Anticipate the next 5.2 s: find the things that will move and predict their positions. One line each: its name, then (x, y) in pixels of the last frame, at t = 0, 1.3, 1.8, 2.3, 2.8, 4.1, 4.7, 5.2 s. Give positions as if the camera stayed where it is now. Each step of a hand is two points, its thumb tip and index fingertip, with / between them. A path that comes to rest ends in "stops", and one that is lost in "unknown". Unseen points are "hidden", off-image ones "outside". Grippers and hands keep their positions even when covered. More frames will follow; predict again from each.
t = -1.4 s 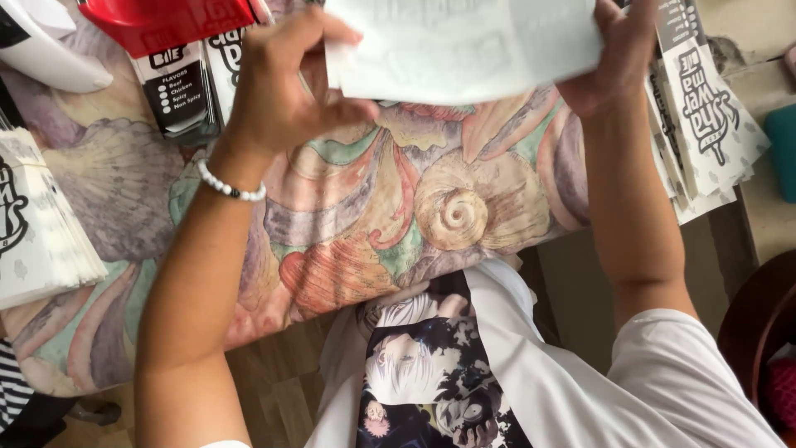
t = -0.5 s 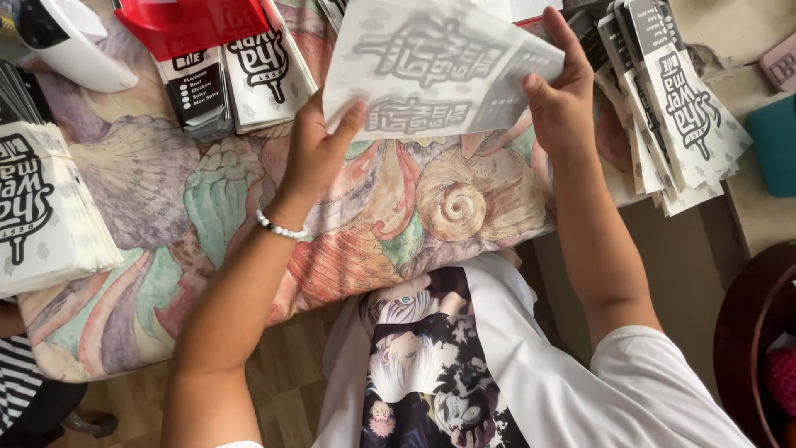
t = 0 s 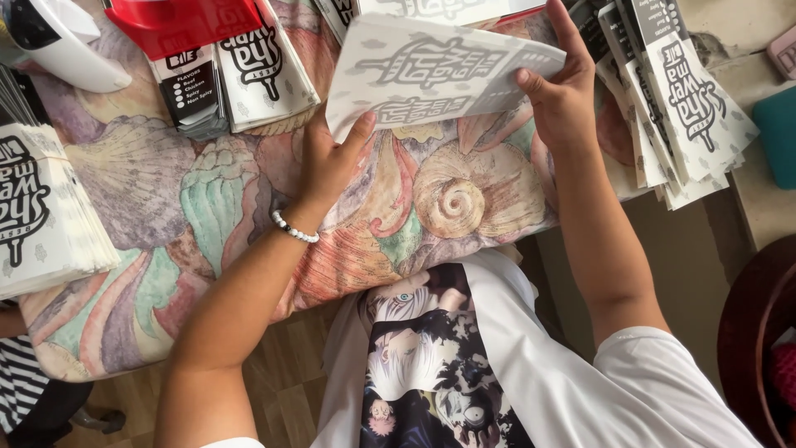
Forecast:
printed shawarma paper wrapper: (438, 75) (433, 73) (430, 70) (413, 70) (435, 123) (433, 187) stops
left hand: (371, 117)/(370, 98) (367, 113)/(365, 97) (365, 112)/(368, 95) (362, 111)/(358, 89) (389, 185)/(403, 208) (360, 124)/(365, 123) (365, 133)/(362, 131) (368, 134)/(373, 130)
right hand: (518, 77)/(551, 3) (500, 86)/(502, 62) (511, 48)/(527, 15) (468, 21)/(473, 14) (489, 46)/(491, 50) (423, 127)/(423, 125) (449, 127)/(416, 120) (437, 140)/(415, 129)

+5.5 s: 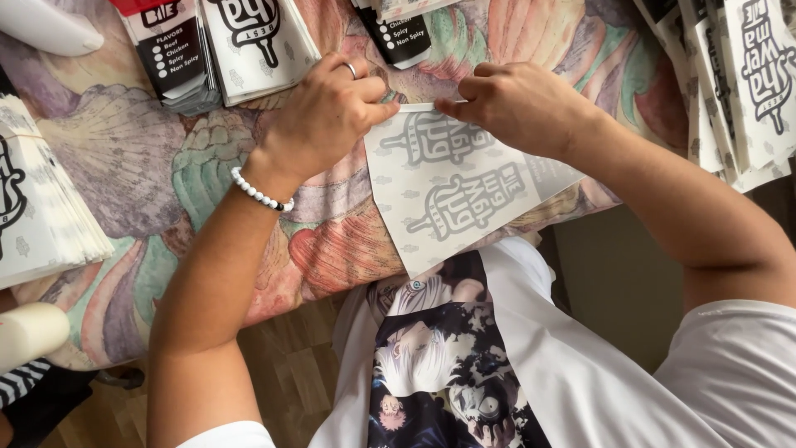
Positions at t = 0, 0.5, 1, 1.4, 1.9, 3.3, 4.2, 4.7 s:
printed shawarma paper wrapper: (463, 177) (462, 177) (470, 176) (474, 173) (475, 173) (477, 168) (465, 172) (469, 175)
left hand: (387, 115)/(394, 103) (361, 97)/(343, 93) (397, 142)/(412, 102) (400, 147)/(412, 102) (399, 150)/(417, 100) (397, 144)/(428, 100) (404, 133)/(423, 100) (400, 140)/(426, 103)
right hand: (485, 102)/(439, 101) (474, 105)/(419, 103) (480, 107)/(468, 103) (569, 90)/(523, 96) (553, 102)/(495, 95) (605, 110)/(581, 109) (529, 116)/(529, 111) (517, 119)/(519, 124)

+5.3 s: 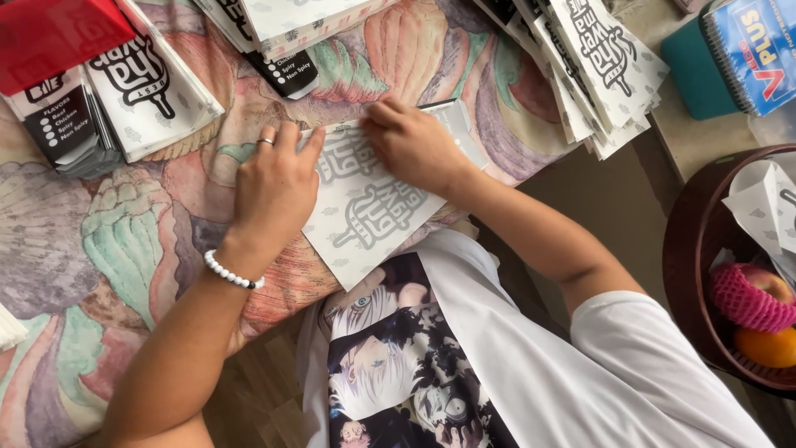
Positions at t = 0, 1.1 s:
right hand: (371, 133)/(370, 133) (415, 116)/(419, 121)

